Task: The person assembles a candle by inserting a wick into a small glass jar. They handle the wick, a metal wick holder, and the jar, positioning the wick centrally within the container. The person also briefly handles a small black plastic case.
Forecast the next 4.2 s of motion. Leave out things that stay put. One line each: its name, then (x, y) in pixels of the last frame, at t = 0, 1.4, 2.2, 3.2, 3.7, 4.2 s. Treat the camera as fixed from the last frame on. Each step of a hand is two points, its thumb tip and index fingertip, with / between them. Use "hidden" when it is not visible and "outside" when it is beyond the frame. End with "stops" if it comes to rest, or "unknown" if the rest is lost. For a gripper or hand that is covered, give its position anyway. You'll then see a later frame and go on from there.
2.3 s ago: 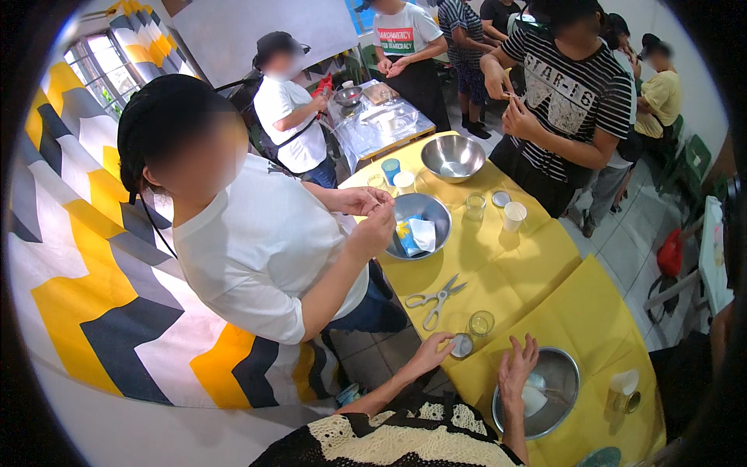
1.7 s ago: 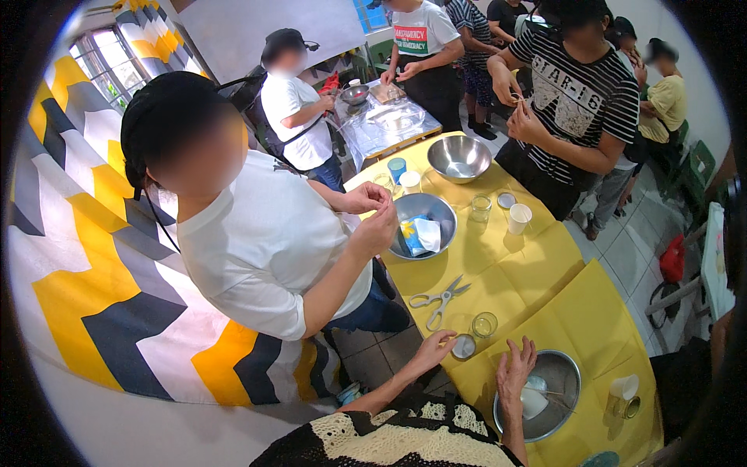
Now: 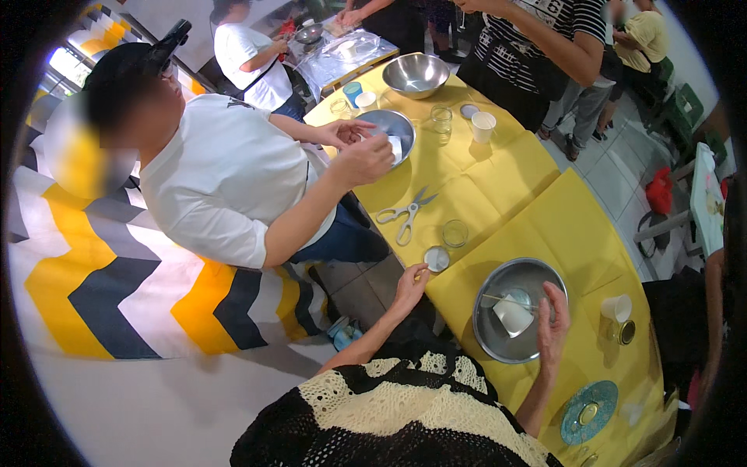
white candle wick with metal tab: hidden (438, 180) hidden (576, 258) (581, 240) (568, 183)
left hand: (427, 272)/(425, 266) (443, 191)/(436, 195) (451, 185)/(447, 188) (533, 278)/(528, 274) (535, 274)/(531, 267) (547, 224)/(546, 232)
right hand: (544, 303)/(547, 287) outside (536, 343)/(534, 333) (543, 278)/(543, 275) (584, 242)/(582, 243) (611, 221)/(596, 215)

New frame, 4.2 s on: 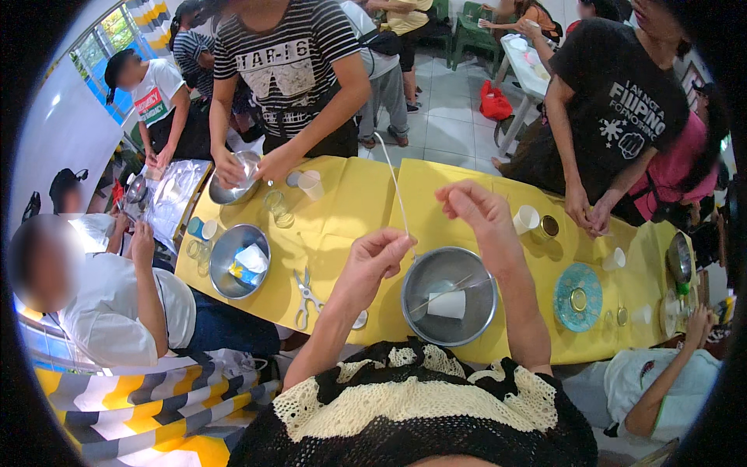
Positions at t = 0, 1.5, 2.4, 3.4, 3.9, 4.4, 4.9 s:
white candle wick with metal tab: (399, 196) (406, 207) (417, 231) (444, 230) (503, 248) (516, 254) (422, 275)
left hand: (405, 239)/(410, 244) (403, 192)/(403, 193) (346, 162)/(360, 167) (395, 251)/(397, 234) (366, 300)/(344, 275) (367, 297)/(345, 274) (421, 279)/(419, 261)
right hand: (452, 196)/(438, 200) (426, 258)/(420, 254) (430, 265)/(429, 264) (443, 236)/(442, 232) (508, 253)/(507, 246) (510, 261)/(510, 260) (434, 280)/(436, 272)

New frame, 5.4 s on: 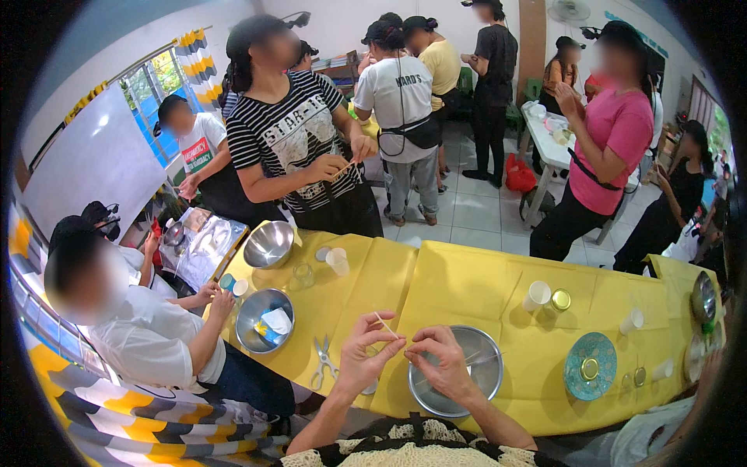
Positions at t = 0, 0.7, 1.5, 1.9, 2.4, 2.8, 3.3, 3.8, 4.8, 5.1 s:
white candle wick with metal tab: (394, 334) (378, 330) (262, 310) (268, 313) (284, 325) (298, 301) (335, 324) (352, 345) (351, 329) (356, 327)
thin wooden skewer: (438, 368) (438, 368) (438, 368) (438, 368) (438, 368) (438, 368) (438, 368) (438, 368) (459, 365) (445, 344)
left hand: (402, 345)/(401, 337) (375, 343)/(374, 332) (267, 314)/(270, 312) (278, 318)/(279, 317) (290, 332)/(290, 331) (303, 317)/(302, 314) (342, 332)/(344, 332) (357, 344)/(356, 342) (352, 333)/(353, 332) (357, 332)/(358, 330)
right hand: (410, 356)/(413, 350) (390, 353)/(394, 347) (475, 334)/(476, 328) (363, 380)/(378, 350) (337, 333)/(332, 333) (320, 326)/(317, 319) (494, 374)/(497, 372) (478, 365)/(487, 374) (489, 351)/(492, 354) (492, 327)/(485, 327)

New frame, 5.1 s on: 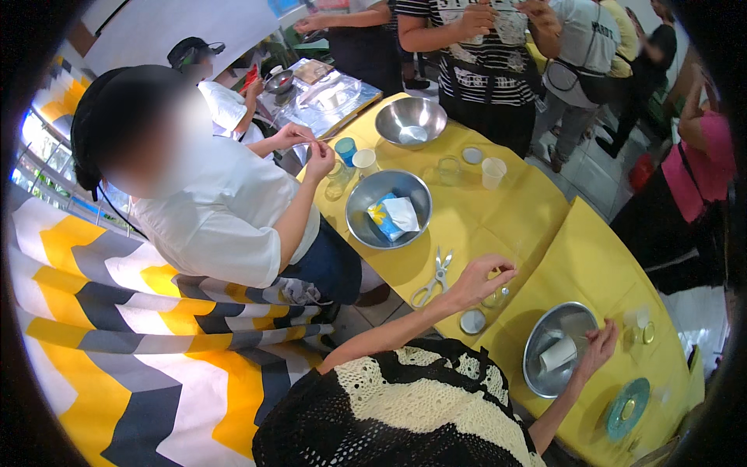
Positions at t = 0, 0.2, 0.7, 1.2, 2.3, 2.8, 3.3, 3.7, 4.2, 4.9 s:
white candle wick with metal tab: (512, 269) (530, 260) (532, 253) (538, 265) (548, 270) (543, 270) (549, 250) (547, 247) (531, 252) (501, 280)
thin wooden skewer: (598, 336) (594, 274) (530, 256) (552, 274) (548, 286) (544, 285) (538, 264) (532, 256) (517, 256) (496, 272)
left hand: (512, 275)/(510, 271) (529, 272)/(527, 266) (531, 272)/(532, 270) (535, 282)/(536, 280) (539, 283)/(543, 270) (538, 279)/(541, 267) (541, 265)/(541, 256) (517, 276)/(517, 265) (510, 276)/(510, 266) (489, 312)/(478, 277)
right hand: (607, 326)/(600, 322) (589, 289)/(590, 278) (541, 275)/(538, 270) (558, 302)/(551, 294) (547, 278)/(542, 272) (541, 277)/(543, 267) (546, 267)/(546, 261) (545, 260)/(541, 262) (530, 262)/(527, 264) (502, 277)/(503, 275)

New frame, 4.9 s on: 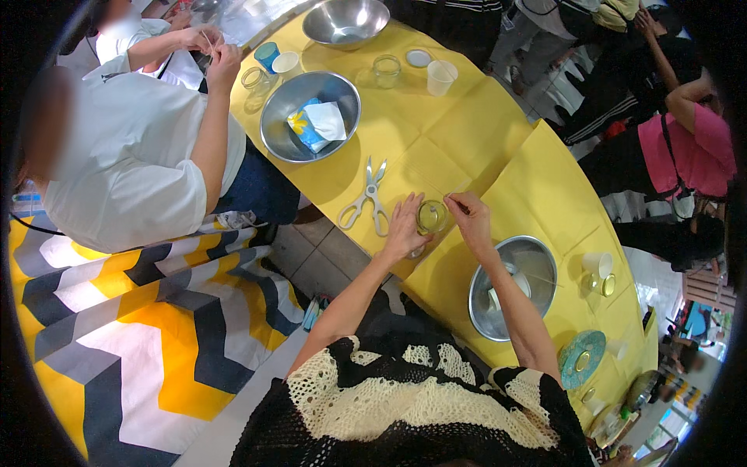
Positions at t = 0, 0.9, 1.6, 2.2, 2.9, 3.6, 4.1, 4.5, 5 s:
white candle wick with metal tab: (446, 203) (445, 142) (431, 148) (432, 149) (439, 171) (436, 182) (439, 184) (437, 188) (447, 183)
small glass jar: (431, 216) (435, 165) (420, 170) (419, 167) (419, 184) (424, 199) stops
thin wooden skewer: (438, 195) (400, 126) (383, 137) (383, 134) (401, 154) (402, 164) (404, 168) (402, 170) (419, 162)
left hand: (432, 237)/(420, 196) (447, 192)/(422, 136) (437, 195)/(411, 146) (432, 194)/(405, 144) (430, 204)/(407, 167) (430, 215)/(413, 186) (434, 218)/(414, 183) (413, 221)/(386, 192) (419, 199)/(422, 186)
right hand: (448, 200)/(450, 197) (447, 155)/(448, 142) (435, 162)/(436, 151) (434, 161)/(435, 151) (440, 176)/(443, 169) (436, 186)/(437, 184) (438, 190)/(439, 187) (437, 190)/(438, 187) (456, 188)/(453, 187)

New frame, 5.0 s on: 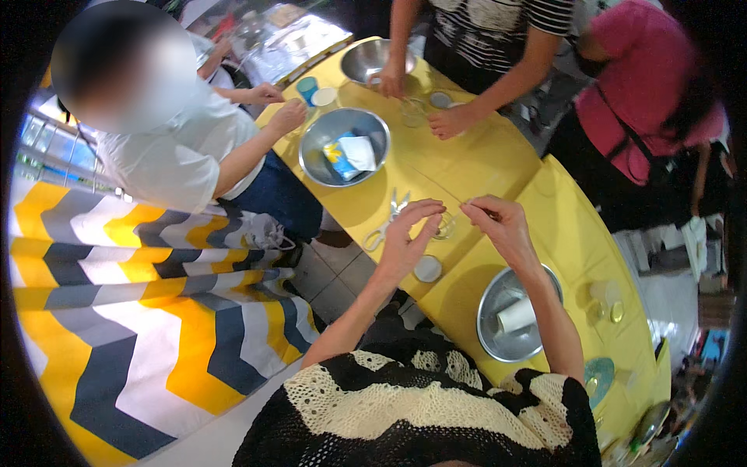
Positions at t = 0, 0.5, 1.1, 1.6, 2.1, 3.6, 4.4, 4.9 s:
white candle wick with metal tab: (461, 207) (486, 202) (480, 200) (488, 194) (494, 195) (491, 184) (503, 187) (495, 194)
thin wooden skewer: (438, 188) (453, 188) (439, 181) (442, 184) (444, 186) (439, 175) (461, 167) (455, 178)
left hand: (437, 220)/(440, 210) (463, 226)/(464, 216) (469, 219)/(467, 211) (477, 217)/(473, 210) (478, 225)/(476, 214) (475, 217)/(474, 207) (463, 204)/(459, 195) (478, 218)/(477, 211)
right hand: (468, 211)/(466, 210) (485, 213)/(481, 210) (485, 212)/(483, 207) (492, 210)/(490, 204) (495, 211)/(494, 207) (492, 203)/(493, 197) (503, 195)/(502, 192) (502, 208)/(499, 203)

